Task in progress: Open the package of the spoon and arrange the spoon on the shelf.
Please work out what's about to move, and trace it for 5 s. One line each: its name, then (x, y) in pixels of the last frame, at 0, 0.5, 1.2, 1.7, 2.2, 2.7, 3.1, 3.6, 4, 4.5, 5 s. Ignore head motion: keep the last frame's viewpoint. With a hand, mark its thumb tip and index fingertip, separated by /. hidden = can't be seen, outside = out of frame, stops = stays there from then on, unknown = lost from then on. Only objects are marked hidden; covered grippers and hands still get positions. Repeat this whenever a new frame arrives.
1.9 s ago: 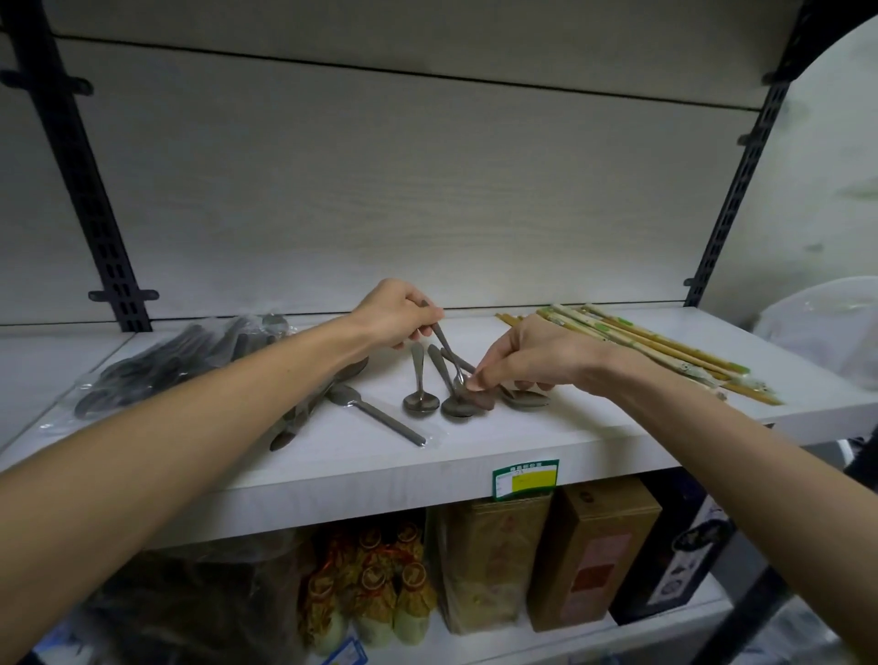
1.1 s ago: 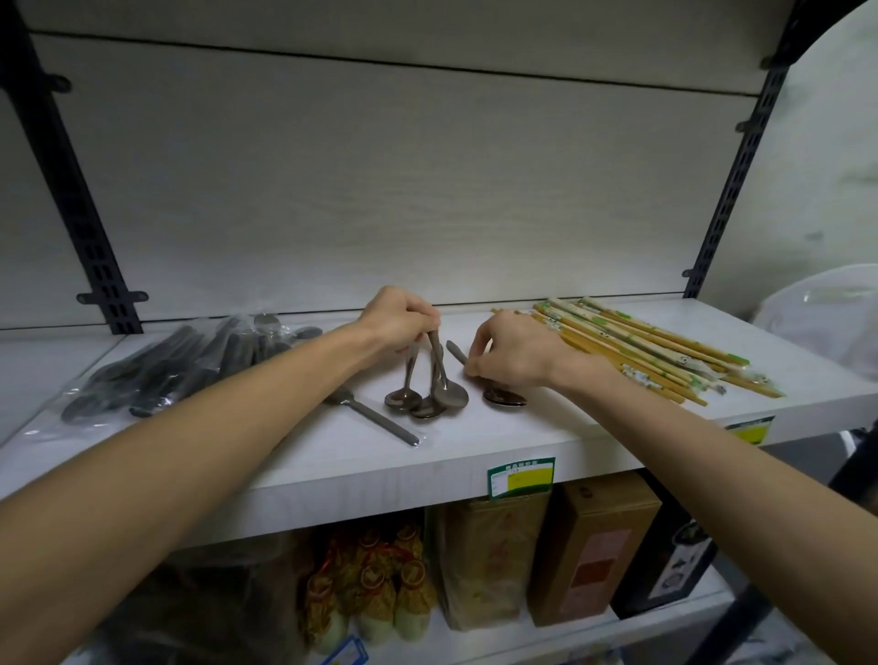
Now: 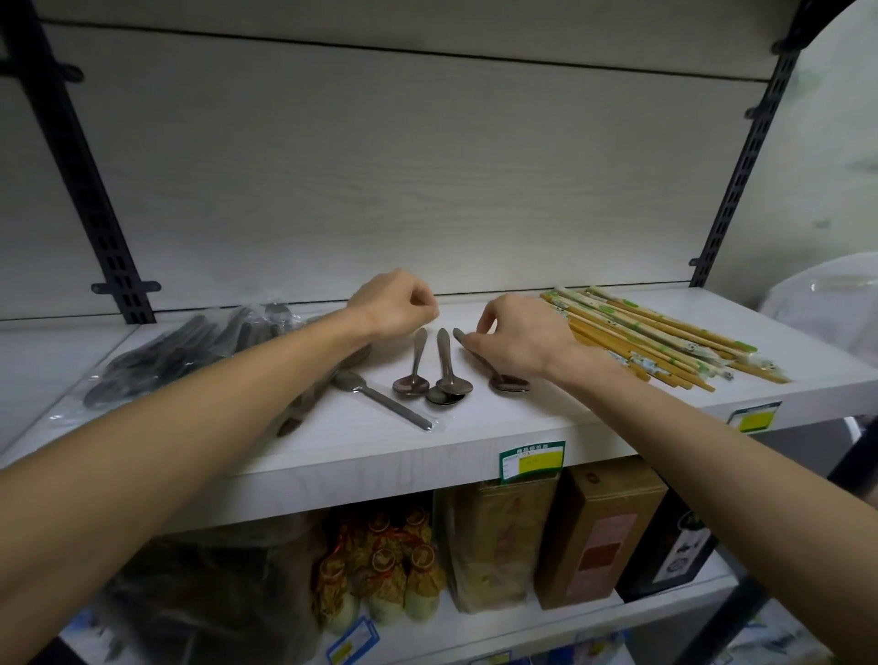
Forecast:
bare metal spoon: (313, 395) (313, 395) (313, 395) (313, 395) (324, 372) (459, 305) (500, 343) (501, 365) (499, 345) (503, 365) (503, 363)
left hand: (436, 310)/(436, 313) (424, 359)/(404, 360) (430, 363)/(421, 364) (301, 311)/(293, 305) (285, 333)/(272, 318) (425, 282)/(417, 306) (468, 312)/(463, 295) (469, 310)/(465, 300) (461, 302)/(462, 307) (505, 336)/(491, 319) (488, 323)/(484, 323)
right hand: (457, 327)/(480, 336) (429, 355)/(465, 361) (441, 363)/(474, 370) (336, 349)/(376, 347) (370, 323)/(381, 336) (509, 301)/(497, 310) (511, 345)/(521, 359) (499, 371)/(514, 381) (514, 357)/(510, 365) (505, 373)/(517, 379) (503, 367)/(523, 373)

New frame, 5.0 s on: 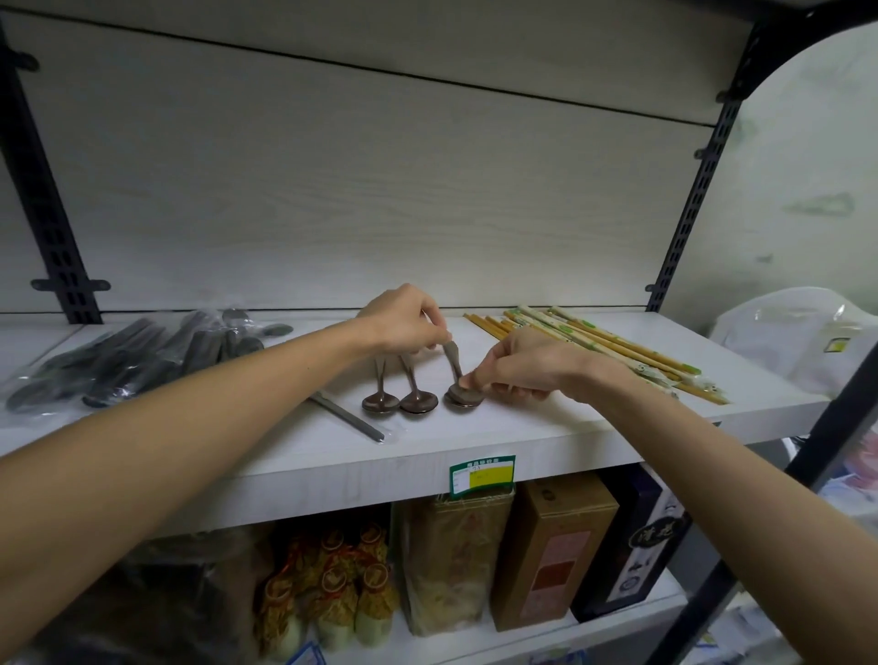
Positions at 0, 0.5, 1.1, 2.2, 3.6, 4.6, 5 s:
bare metal spoon: hidden hidden hidden hidden (403, 333) (410, 386) (411, 388)
plastic-wrapped spoon: (343, 414) (343, 414) (340, 409) (325, 386) stops
left hand: (449, 337)/(445, 336) (387, 321)/(389, 325) (262, 339)/(241, 328) (223, 327)/(214, 304) (366, 327)/(364, 317) (396, 353)/(388, 347) (318, 308)/(313, 303)
right hand: (460, 381)/(480, 388) (455, 354)/(479, 370) (287, 403)/(338, 394) (222, 377)/(285, 379) (394, 328)/(407, 333) (412, 376)/(422, 385) (336, 334)/(353, 343)

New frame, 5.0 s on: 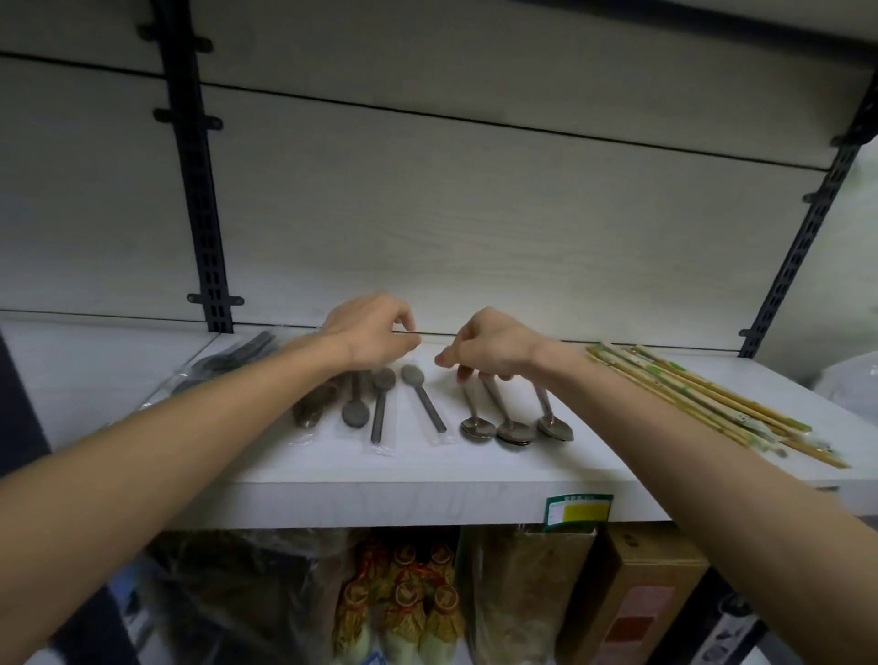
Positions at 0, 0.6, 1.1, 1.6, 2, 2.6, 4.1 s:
bare metal spoon: hidden (336, 370) (332, 364) (316, 365) (351, 359) (523, 378) (490, 367)
left hand: (420, 334)/(414, 328) (328, 364)/(308, 355) (315, 364)/(294, 354) (309, 363)/(286, 354) (312, 354)/(292, 341) (477, 344)/(475, 354) (446, 346)/(446, 353)
right hand: (438, 359)/(451, 369) (343, 383)/(386, 376) (349, 366)/(364, 372) (329, 371)/(339, 373) (338, 359)/(354, 368) (508, 367)/(525, 375) (479, 357)/(480, 365)

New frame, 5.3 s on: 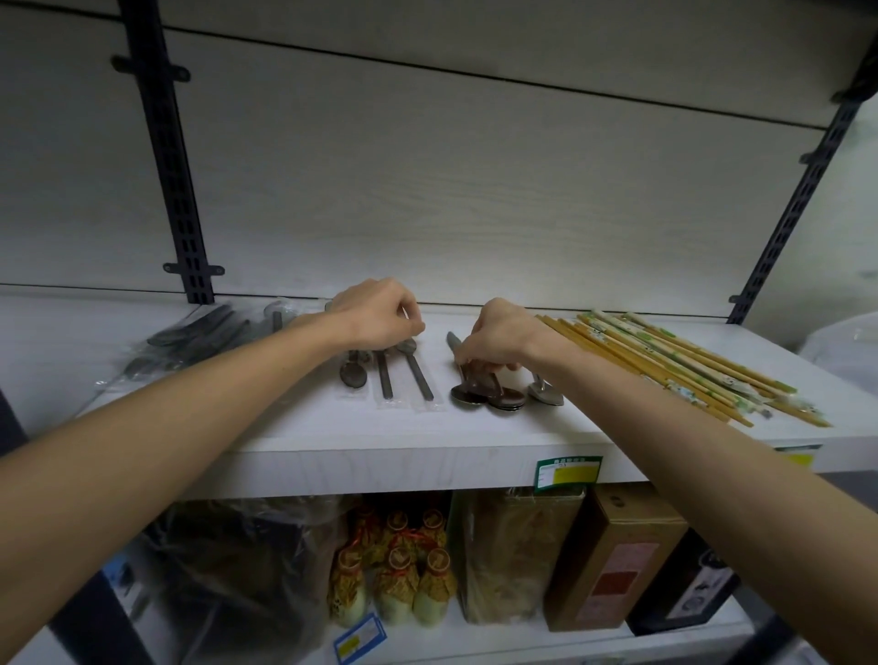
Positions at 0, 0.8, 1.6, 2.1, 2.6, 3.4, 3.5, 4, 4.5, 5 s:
plastic-wrapped spoon: hidden hidden (338, 327) (336, 326) (352, 294) (389, 266) (389, 266) (390, 281) (400, 330) (386, 335)
plastic-wrapped spoon: hidden hidden hidden hidden (290, 349) (338, 252) (336, 239) (335, 253) (331, 312) (349, 332)
left hand: (421, 321)/(419, 328) (404, 319)/(402, 325) (321, 316)/(316, 299) (304, 324)/(291, 305) (328, 331)/(315, 327) (339, 260)/(329, 256) (335, 252)/(325, 244) (334, 268)/(330, 254) (335, 314)/(330, 303) (368, 354)/(339, 340)
right hand: (460, 350)/(480, 356) (454, 348)/(465, 356) (370, 321)/(385, 308) (328, 335)/(355, 337) (350, 301)/(360, 312) (384, 277)/(385, 288) (386, 278)/(386, 288) (386, 286)/(391, 292) (392, 334)/(401, 338) (361, 362)/(400, 338)

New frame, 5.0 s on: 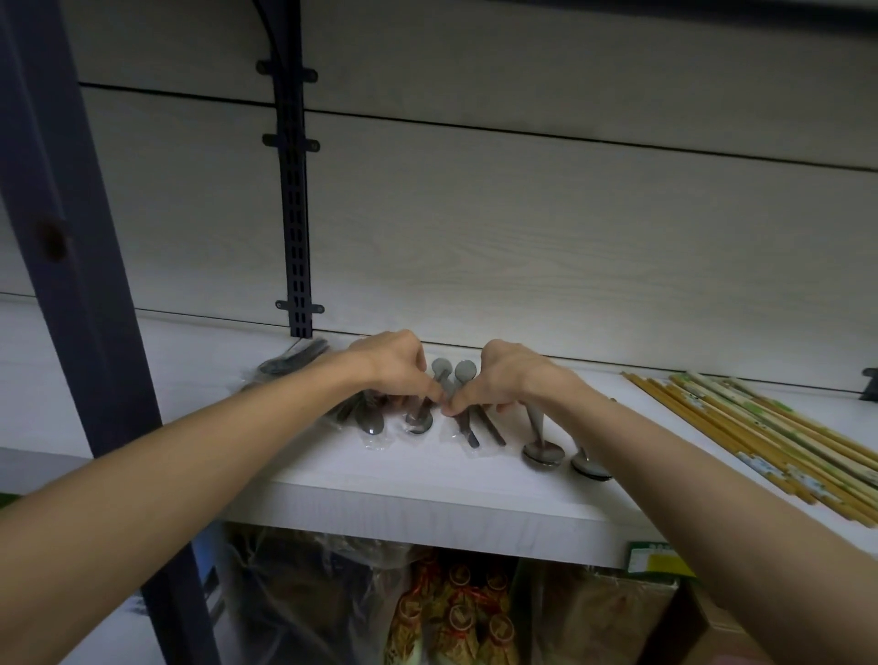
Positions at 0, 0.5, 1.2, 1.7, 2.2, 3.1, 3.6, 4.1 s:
plastic-wrapped spoon: (464, 424) (456, 403) (438, 373) (422, 419) stops
plastic-wrapped spoon: (423, 409) (396, 378) (377, 322) (392, 384) (410, 371) (416, 354) (421, 383) (427, 406)
plastic-wrapped spoon: (469, 384) (460, 362) (442, 349) (449, 397) stops
plastic-wrapped spoon: (432, 377) (413, 344) (370, 284) (401, 339) (429, 316) (517, 278) (479, 413) (479, 413)
left hand: (450, 401)/(421, 383) (413, 362)/(406, 367) (386, 302)/(384, 309) (399, 366)/(392, 372) (428, 346)/(427, 342) (433, 325)/(432, 338) (447, 349)/(429, 359) (427, 351)/(416, 360)
right hand: (442, 409)/(481, 388) (459, 396)/(477, 393) (460, 360)/(450, 353) (494, 389)/(447, 370) (446, 318)/(464, 332) (533, 270)/(544, 269) (503, 404)/(470, 402) (466, 376)/(460, 378)

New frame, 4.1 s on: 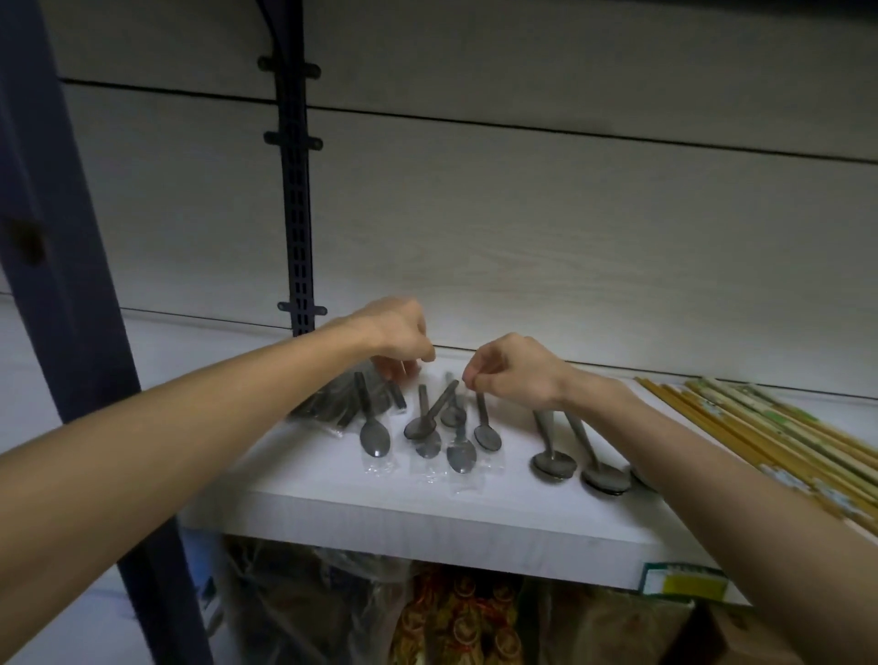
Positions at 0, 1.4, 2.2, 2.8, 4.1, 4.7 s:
plastic-wrapped spoon: hidden (453, 338) (432, 412) (427, 413) (427, 413) hidden
plastic-wrapped spoon: (370, 420) (370, 420) (370, 420) (370, 420) (368, 426) (452, 423)
left hand: (431, 355)/(420, 364) (395, 351)/(375, 349) (399, 355)/(395, 359) (409, 288)/(413, 286) (387, 376)/(380, 372) (361, 360)/(336, 345)
right hand: (472, 381)/(465, 384) (487, 329)/(487, 333) (444, 378)/(452, 368) (418, 336)/(420, 343) (409, 397)/(412, 391) (390, 364)/(379, 358)

